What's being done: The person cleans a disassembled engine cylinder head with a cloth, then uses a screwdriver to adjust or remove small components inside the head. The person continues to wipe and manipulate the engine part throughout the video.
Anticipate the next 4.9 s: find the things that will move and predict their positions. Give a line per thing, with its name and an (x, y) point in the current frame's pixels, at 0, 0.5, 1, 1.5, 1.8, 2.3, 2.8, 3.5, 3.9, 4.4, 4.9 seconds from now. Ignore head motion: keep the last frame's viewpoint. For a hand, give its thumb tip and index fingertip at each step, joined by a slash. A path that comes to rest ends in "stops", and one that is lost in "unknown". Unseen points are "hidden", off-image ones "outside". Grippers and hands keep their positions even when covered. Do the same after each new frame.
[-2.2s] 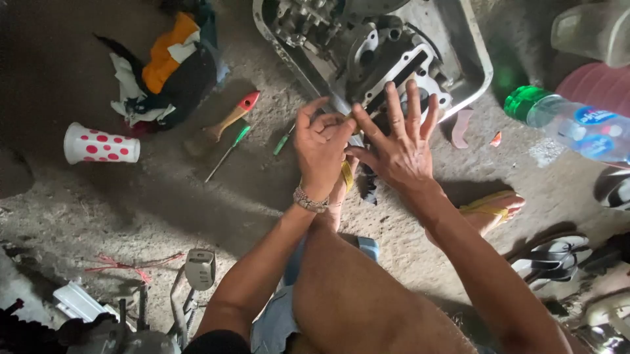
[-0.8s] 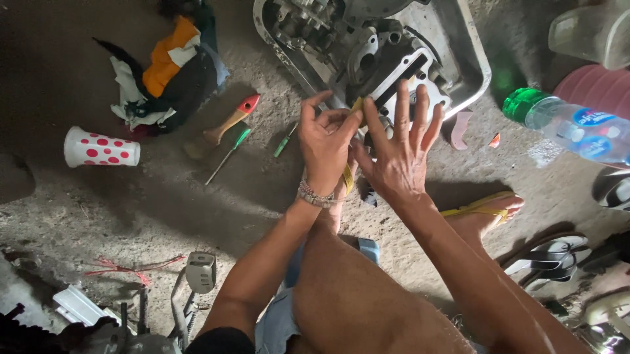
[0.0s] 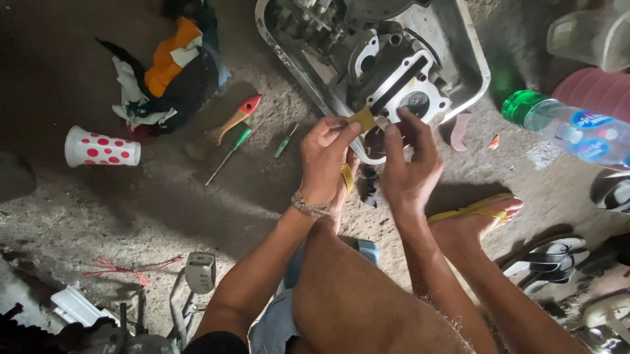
metal engine cylinder head: (399, 84) (399, 84) (391, 74) (389, 71) (386, 73) (389, 75) (392, 77) (394, 80) (395, 79) (397, 80) (401, 82)
small yellow sandpaper piece: (362, 120) (381, 127) (383, 103) (378, 99) (358, 107) (358, 105) (362, 94) (375, 97) (368, 100) (388, 120) (406, 139)
left hand: (358, 124)/(352, 121) (368, 146)/(368, 134) (357, 121)/(342, 96) (372, 122)/(360, 99) (371, 122)/(359, 97) (373, 127)/(358, 96) (372, 124)/(357, 96) (368, 126)/(356, 95) (364, 120)/(355, 92) (369, 123)/(357, 92) (347, 80)/(353, 93)
right hand: (394, 126)/(400, 109) (390, 112)/(387, 107) (364, 107)/(365, 99) (364, 105)/(368, 100) (349, 112)/(372, 96) (352, 106)/(376, 91) (358, 92)/(385, 89) (376, 86)/(399, 101) (363, 98)/(382, 118) (412, 70)/(418, 94) (410, 136)/(414, 151)

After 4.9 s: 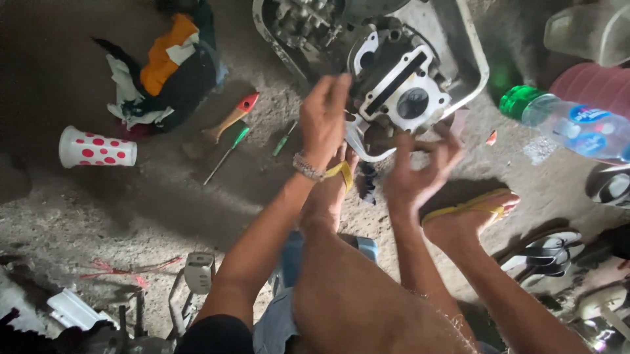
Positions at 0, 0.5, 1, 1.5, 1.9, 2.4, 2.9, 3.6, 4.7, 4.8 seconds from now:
metal engine cylinder head: (399, 81) (399, 81) (397, 81) (396, 82) (397, 82) (400, 84) (415, 78) (420, 75) stops
small yellow sandpaper piece: (404, 138) (379, 120) (377, 121) (378, 118) (370, 119) (429, 131) (459, 82) (393, 166) (395, 146) (415, 134)
left hand: (344, 79)/(350, 92) (347, 94)/(347, 91) (359, 98)/(354, 89) (358, 98)/(352, 91) (358, 98)/(350, 91) (362, 107)/(352, 94) (385, 117)/(377, 117) (382, 169)/(379, 140) (388, 146)/(378, 121) (376, 132)/(368, 115)
right hand: (408, 134)/(412, 149) (379, 115)/(388, 129) (368, 116)/(383, 132) (371, 115)/(388, 132) (362, 120)/(379, 131) (439, 127)/(430, 132) (467, 82)/(463, 89) (402, 164)/(392, 172) (389, 153)/(391, 148) (408, 139)/(412, 132)

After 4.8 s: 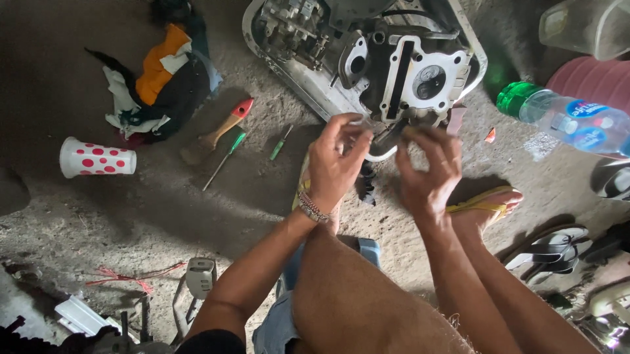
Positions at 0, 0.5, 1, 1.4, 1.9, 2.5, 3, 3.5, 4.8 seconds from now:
small yellow sandpaper piece: (409, 135) (402, 118) (404, 117) (401, 122) (404, 116) (398, 127) (413, 123) (403, 118) (399, 120)
left hand: (369, 134)/(362, 117) (385, 121)/(386, 94) (384, 121)/(385, 94) (386, 120)/(385, 92) (386, 122)/(386, 94) (385, 120)/(387, 92) (382, 123)/(386, 94) (378, 122)/(374, 93) (379, 123)/(375, 92)
right hand: (403, 139)/(407, 132) (393, 131)/(397, 120) (397, 127)/(402, 115) (399, 133)/(397, 123) (401, 128)/(400, 118) (392, 137)/(393, 127) (408, 134)/(409, 122) (396, 132)/(399, 121) (401, 128)/(396, 124)

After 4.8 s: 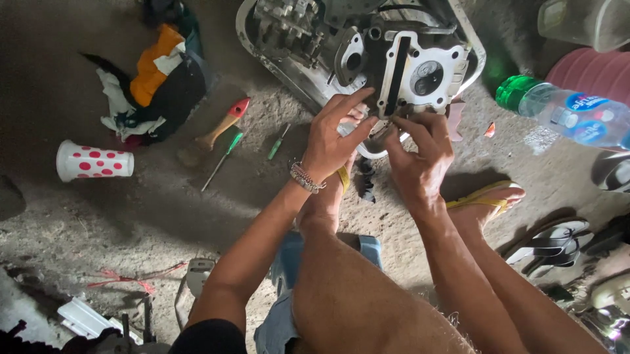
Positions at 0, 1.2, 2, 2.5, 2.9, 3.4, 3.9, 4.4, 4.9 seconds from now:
small yellow sandpaper piece: (396, 118) (398, 134) (400, 115) (394, 119) (390, 121) (392, 127) (388, 118) (394, 127) (393, 123)
left hand: (375, 121)/(371, 90) (396, 134)/(392, 133) (395, 121)/(385, 130) (388, 122)/(383, 132) (381, 128)/(379, 133) (384, 136)/(385, 137) (379, 115)/(365, 100) (383, 115)/(370, 94) (383, 114)/(371, 95)
right hand: (398, 126)/(393, 121) (401, 130)/(400, 130) (409, 110)/(401, 122) (406, 110)/(400, 124) (399, 121)/(397, 132) (391, 123)/(389, 126) (387, 115)/(396, 119) (397, 114)/(411, 115) (392, 121)/(407, 120)

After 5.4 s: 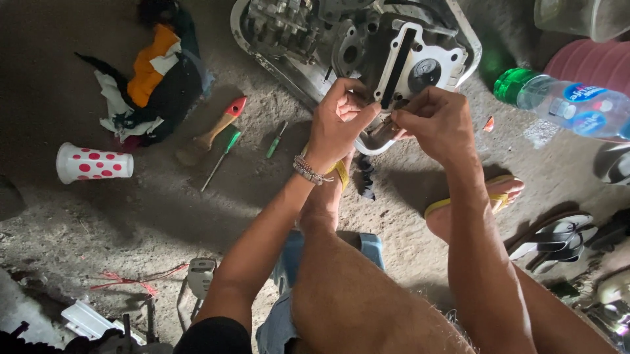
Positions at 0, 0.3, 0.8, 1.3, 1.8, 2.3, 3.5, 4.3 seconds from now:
small yellow sandpaper piece: (393, 120) (393, 120) (390, 115) (390, 117) (395, 119) (391, 118) (407, 114) (409, 113)
left hand: (378, 108)/(366, 89) (379, 108)/(366, 90) (381, 108)/(367, 89) (380, 108)/(367, 89) (378, 109)/(364, 90) (380, 109)/(367, 90) (379, 109)/(364, 88) (383, 108)/(366, 73)
right hand: (393, 114)/(405, 113) (391, 122)/(406, 118) (381, 114)/(403, 113) (383, 114)/(400, 111) (393, 120)/(405, 116) (386, 115)/(402, 113) (409, 110)/(426, 104) (415, 107)/(425, 103)

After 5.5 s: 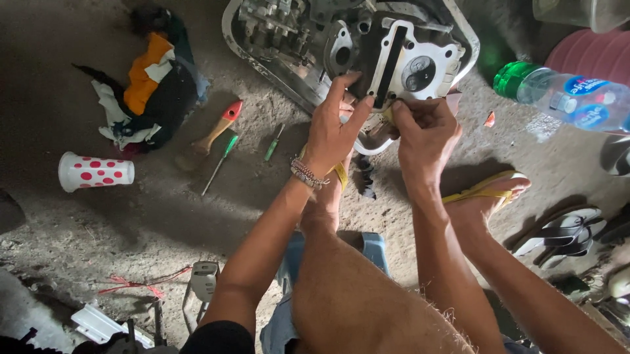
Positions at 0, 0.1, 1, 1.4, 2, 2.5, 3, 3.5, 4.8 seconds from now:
metal engine cylinder head: (403, 65) (403, 66) (425, 86) (425, 86) (418, 79) (415, 80) (413, 81) (413, 80) (414, 88)
small yellow sandpaper piece: (391, 113) (406, 114) (419, 119) (425, 121) (420, 113) (415, 110) (412, 117) (416, 112) (418, 110)
left hand: (373, 98)/(362, 72) (373, 101)/(361, 76) (382, 172)/(371, 142) (377, 138)/(371, 117) (382, 117)/(379, 92) (381, 116)/(378, 91) (379, 115)/(378, 92) (378, 117)/(375, 91) (389, 113)/(378, 91)
right hand: (399, 102)/(405, 101) (412, 101)/(420, 97) (377, 180)/(386, 169) (427, 124)/(433, 117) (419, 112)/(428, 106) (411, 112)/(421, 109) (415, 119)/(422, 115) (418, 111)/(420, 110) (432, 103)/(416, 112)

